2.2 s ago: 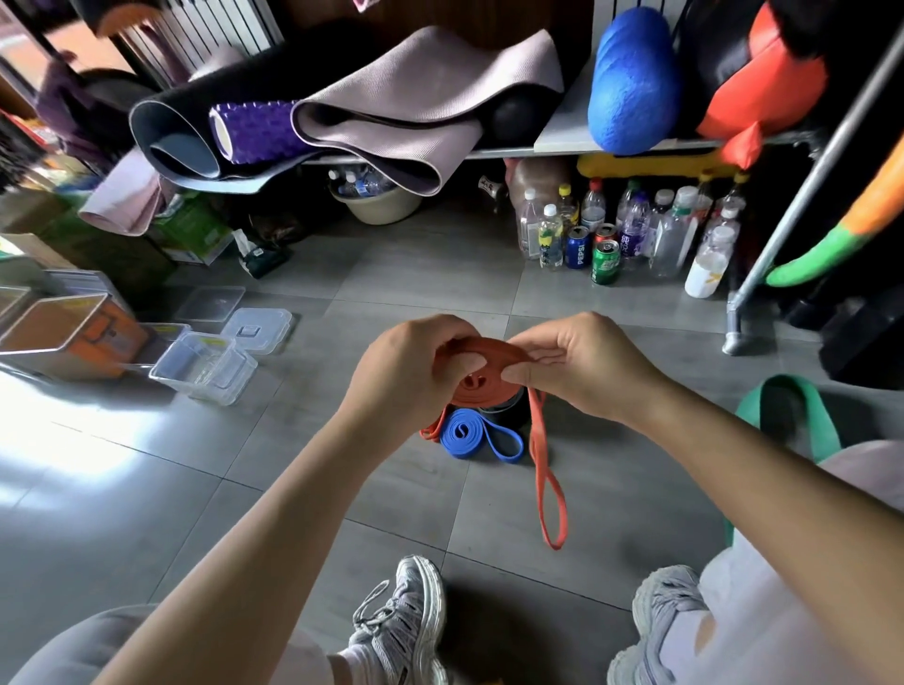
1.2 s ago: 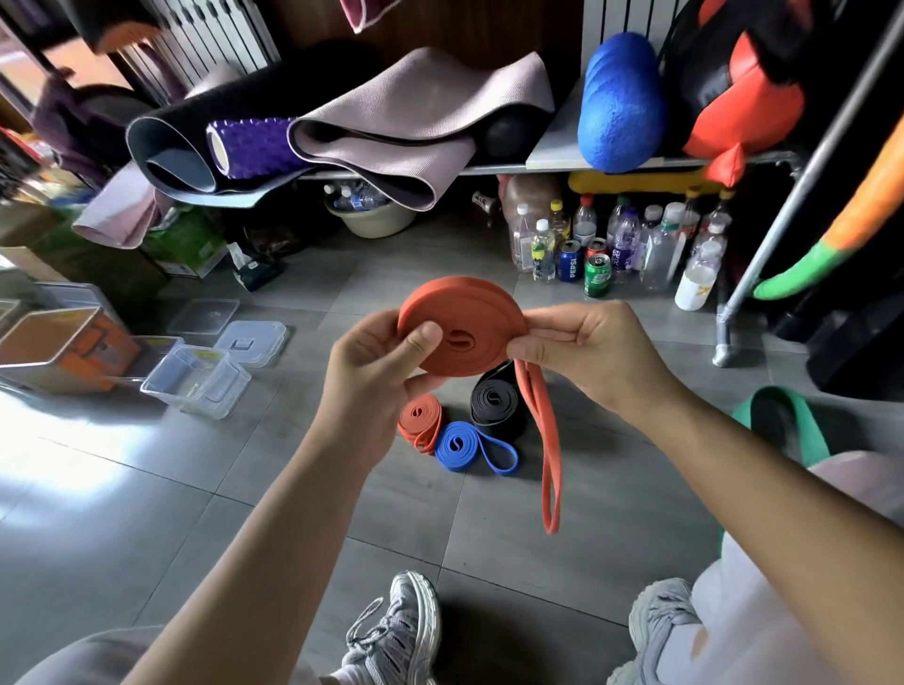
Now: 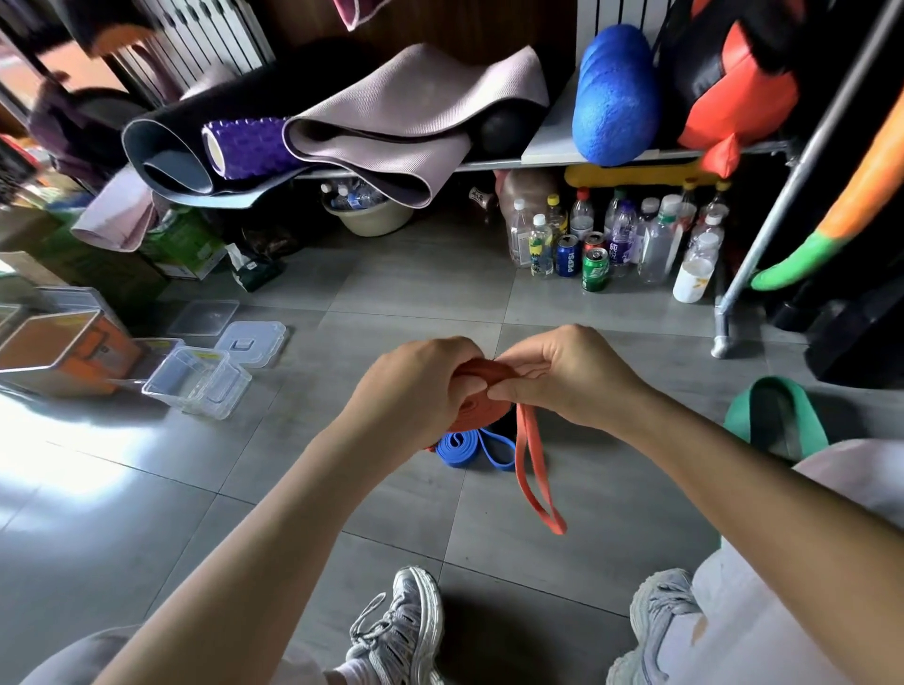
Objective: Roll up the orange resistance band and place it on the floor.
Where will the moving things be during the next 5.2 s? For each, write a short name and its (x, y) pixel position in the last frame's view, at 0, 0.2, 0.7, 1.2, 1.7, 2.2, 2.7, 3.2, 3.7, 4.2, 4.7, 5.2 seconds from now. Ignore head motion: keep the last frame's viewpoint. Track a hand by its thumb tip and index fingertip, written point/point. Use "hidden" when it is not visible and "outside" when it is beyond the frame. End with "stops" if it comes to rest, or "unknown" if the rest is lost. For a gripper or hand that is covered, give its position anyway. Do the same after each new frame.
orange resistance band: (482, 397) (465, 375) (460, 349) (466, 389) (449, 347) (488, 397) (405, 362) (315, 383) (298, 425) (403, 471) (427, 490) (433, 497)
left hand: (478, 365)/(484, 353) (450, 355)/(464, 343) (429, 338)/(436, 329) (463, 360)/(466, 344) (411, 329)/(416, 316) (484, 396)/(483, 313) (383, 348)/(379, 313) (286, 367)/(274, 332) (278, 405)/(270, 377) (382, 457)/(387, 420) (407, 484)/(409, 448) (416, 482)/(418, 451)
right hand: (486, 389)/(475, 369) (486, 381)/(478, 348) (493, 364)/(487, 337) (481, 394)/(472, 365) (489, 363)/(483, 333) (481, 391)/(471, 370) (501, 416)/(491, 405) (510, 451)/(506, 451) (566, 437)/(557, 448) (468, 459)/(488, 480) (453, 494)/(437, 467) (442, 497)/(426, 483)

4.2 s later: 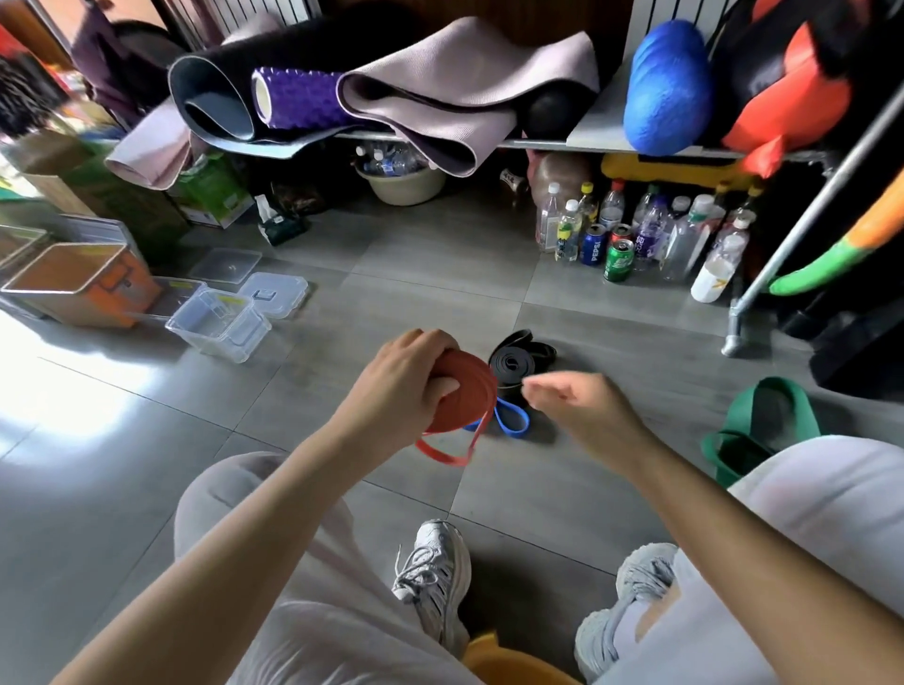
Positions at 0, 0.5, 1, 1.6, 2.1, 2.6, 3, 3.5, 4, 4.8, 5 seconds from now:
orange resistance band: (463, 391) (487, 406) (494, 412) (480, 415) (481, 427) (479, 431) (462, 405) (462, 405) (462, 333) (429, 297) (423, 326)
left hand: (446, 377)/(452, 346) (475, 396)/(474, 369) (483, 395)/(483, 371) (458, 389)/(459, 368) (466, 400)/(459, 391) (470, 407)/(478, 392) (435, 377)/(441, 367) (431, 373)/(438, 372) (483, 383)/(409, 315) (446, 321)/(390, 278) (432, 350)/(390, 315)
right hand: (521, 389)/(531, 414) (508, 414)/(497, 389) (499, 415)/(490, 399) (518, 437)/(514, 410) (521, 430)/(517, 410) (516, 435)/(505, 409) (509, 420)/(503, 381) (502, 409)/(502, 395) (495, 346)/(491, 335) (445, 312)/(447, 304) (437, 337)/(441, 335)

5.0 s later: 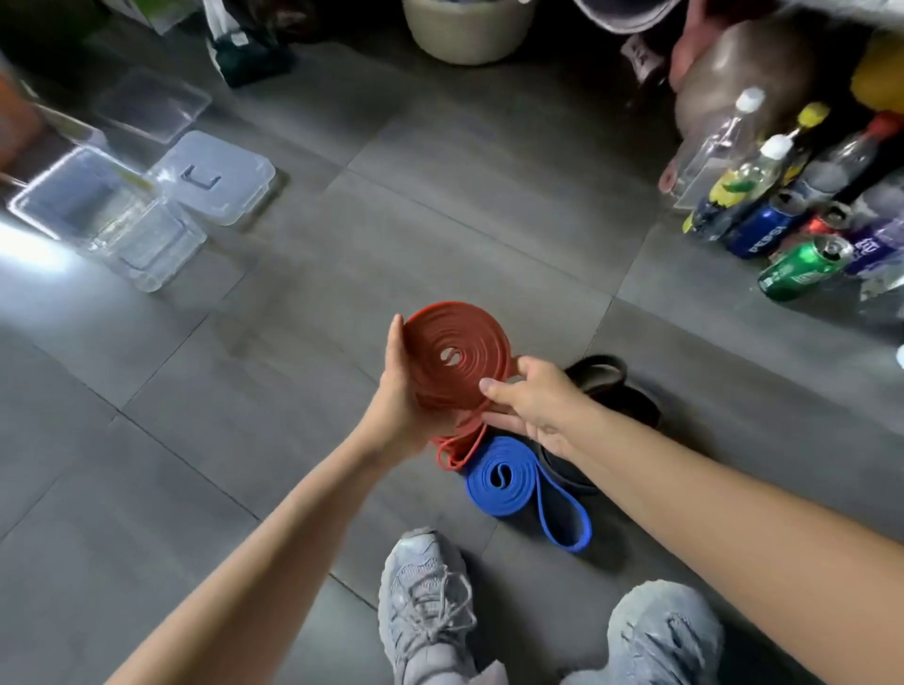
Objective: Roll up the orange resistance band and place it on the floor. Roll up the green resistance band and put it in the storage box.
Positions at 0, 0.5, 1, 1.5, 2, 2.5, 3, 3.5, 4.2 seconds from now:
orange resistance band: (456, 357) (458, 405) stops
left hand: (464, 417)/(396, 319) (450, 440)/(421, 371) (455, 439)/(428, 376) (697, 522)/(694, 449) (739, 567)/(739, 493) outside unknown
right hand: (479, 389)/(486, 374) (481, 420)/(499, 394) (492, 434)/(504, 396) (752, 605)/(757, 574) (850, 649)/(874, 660) outside unknown

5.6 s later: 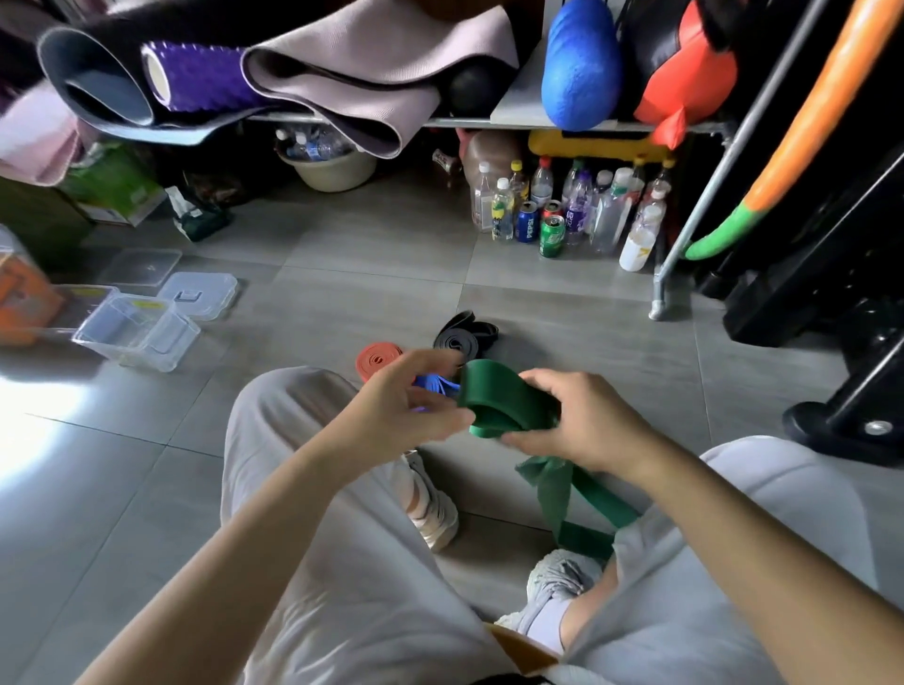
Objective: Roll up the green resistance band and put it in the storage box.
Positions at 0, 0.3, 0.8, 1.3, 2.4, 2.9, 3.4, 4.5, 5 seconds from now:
green resistance band: (506, 400) (506, 412) (500, 387) (502, 400) (507, 388) (496, 396) (499, 308) (504, 309) (510, 348)
left hand: (476, 419)/(470, 366) (502, 443)/(496, 396) (498, 420)/(492, 365) (513, 428)/(500, 338) (507, 410)/(509, 358) (503, 437)/(502, 364) (508, 337)/(495, 282) (501, 320)/(502, 286) (504, 378)/(495, 337)
right hand: (498, 439)/(498, 396) (503, 443)/(506, 411) (501, 429)/(492, 367) (498, 438)/(496, 404) (517, 433)/(508, 364) (491, 431)/(481, 383) (506, 366)/(511, 297) (514, 352)/(515, 300) (500, 390)/(505, 326)

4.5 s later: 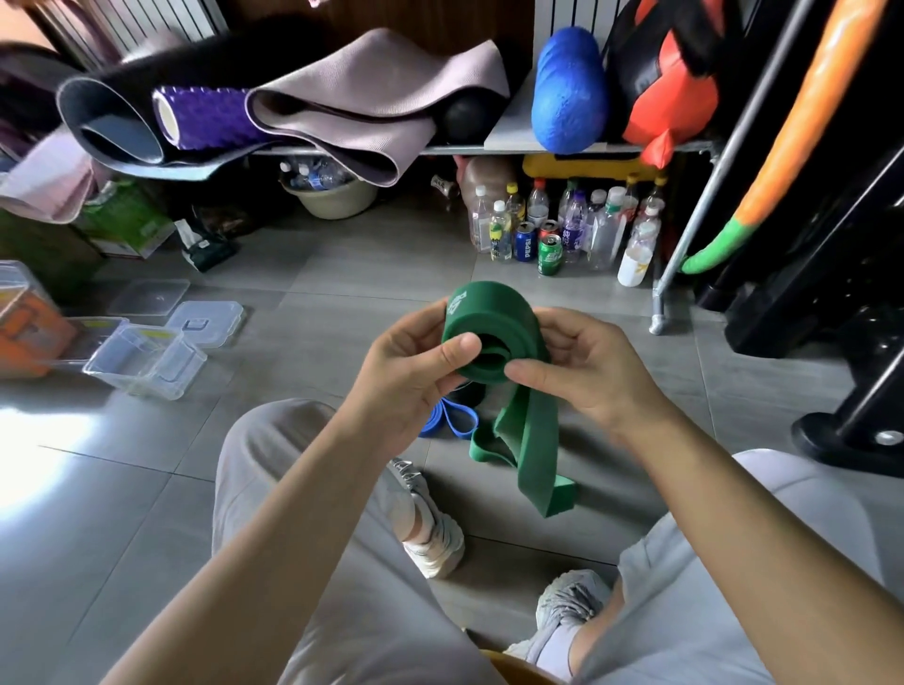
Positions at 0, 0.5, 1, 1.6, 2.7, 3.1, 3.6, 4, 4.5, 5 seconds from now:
green resistance band: (493, 333) (502, 370) (493, 343) (487, 343) (488, 352) (480, 363) (478, 401) (480, 370) (491, 402) (463, 353)
left hand: (488, 345)/(491, 310) (497, 400)/(487, 360) (495, 371)/(491, 323) (492, 365)/(480, 320) (495, 376)/(480, 328) (487, 387)/(473, 339) (481, 422)/(482, 374) (476, 393)/(470, 337) (496, 436)/(489, 376) (472, 386)/(457, 318)
right hand: (505, 375)/(504, 324) (493, 412)/(497, 349) (506, 380)/(497, 325) (513, 423)/(512, 379) (499, 383)/(493, 333) (504, 410)/(496, 350) (492, 434)/(484, 385) (508, 418)/(500, 358) (487, 434)/(478, 382) (482, 413)/(477, 341)

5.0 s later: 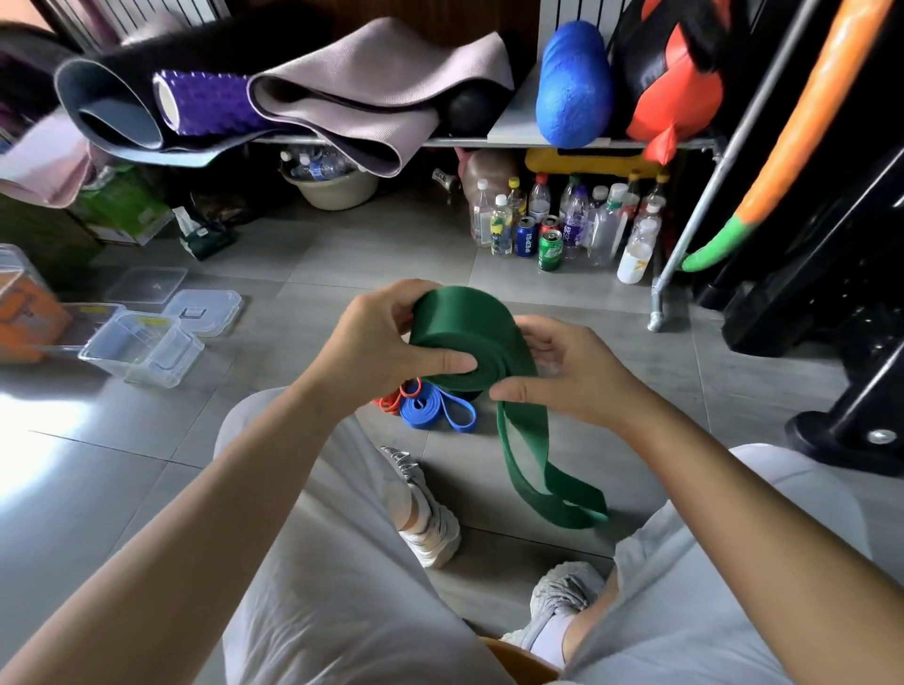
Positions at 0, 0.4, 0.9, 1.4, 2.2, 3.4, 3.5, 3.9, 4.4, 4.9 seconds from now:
green resistance band: (468, 339) (484, 365) (464, 342) (488, 364) (493, 365) (488, 391) (479, 374) (434, 286) (386, 266) (332, 288)
left hand: (476, 371)/(462, 304) (487, 406)/(483, 317) (474, 373)/(458, 312) (494, 382)/(491, 274) (483, 384)/(472, 311) (485, 407)/(517, 339) (474, 388)/(496, 317) (429, 297)/(418, 200) (372, 259)/(353, 158) (320, 289)/(313, 222)
right hand: (485, 399)/(481, 328) (481, 407)/(476, 361) (494, 396)/(487, 335) (502, 402)/(498, 347) (519, 395)/(508, 341) (498, 412)/(493, 348) (513, 433)/(502, 381) (512, 452)/(525, 426) (477, 436)/(466, 434) (577, 436)/(577, 453)

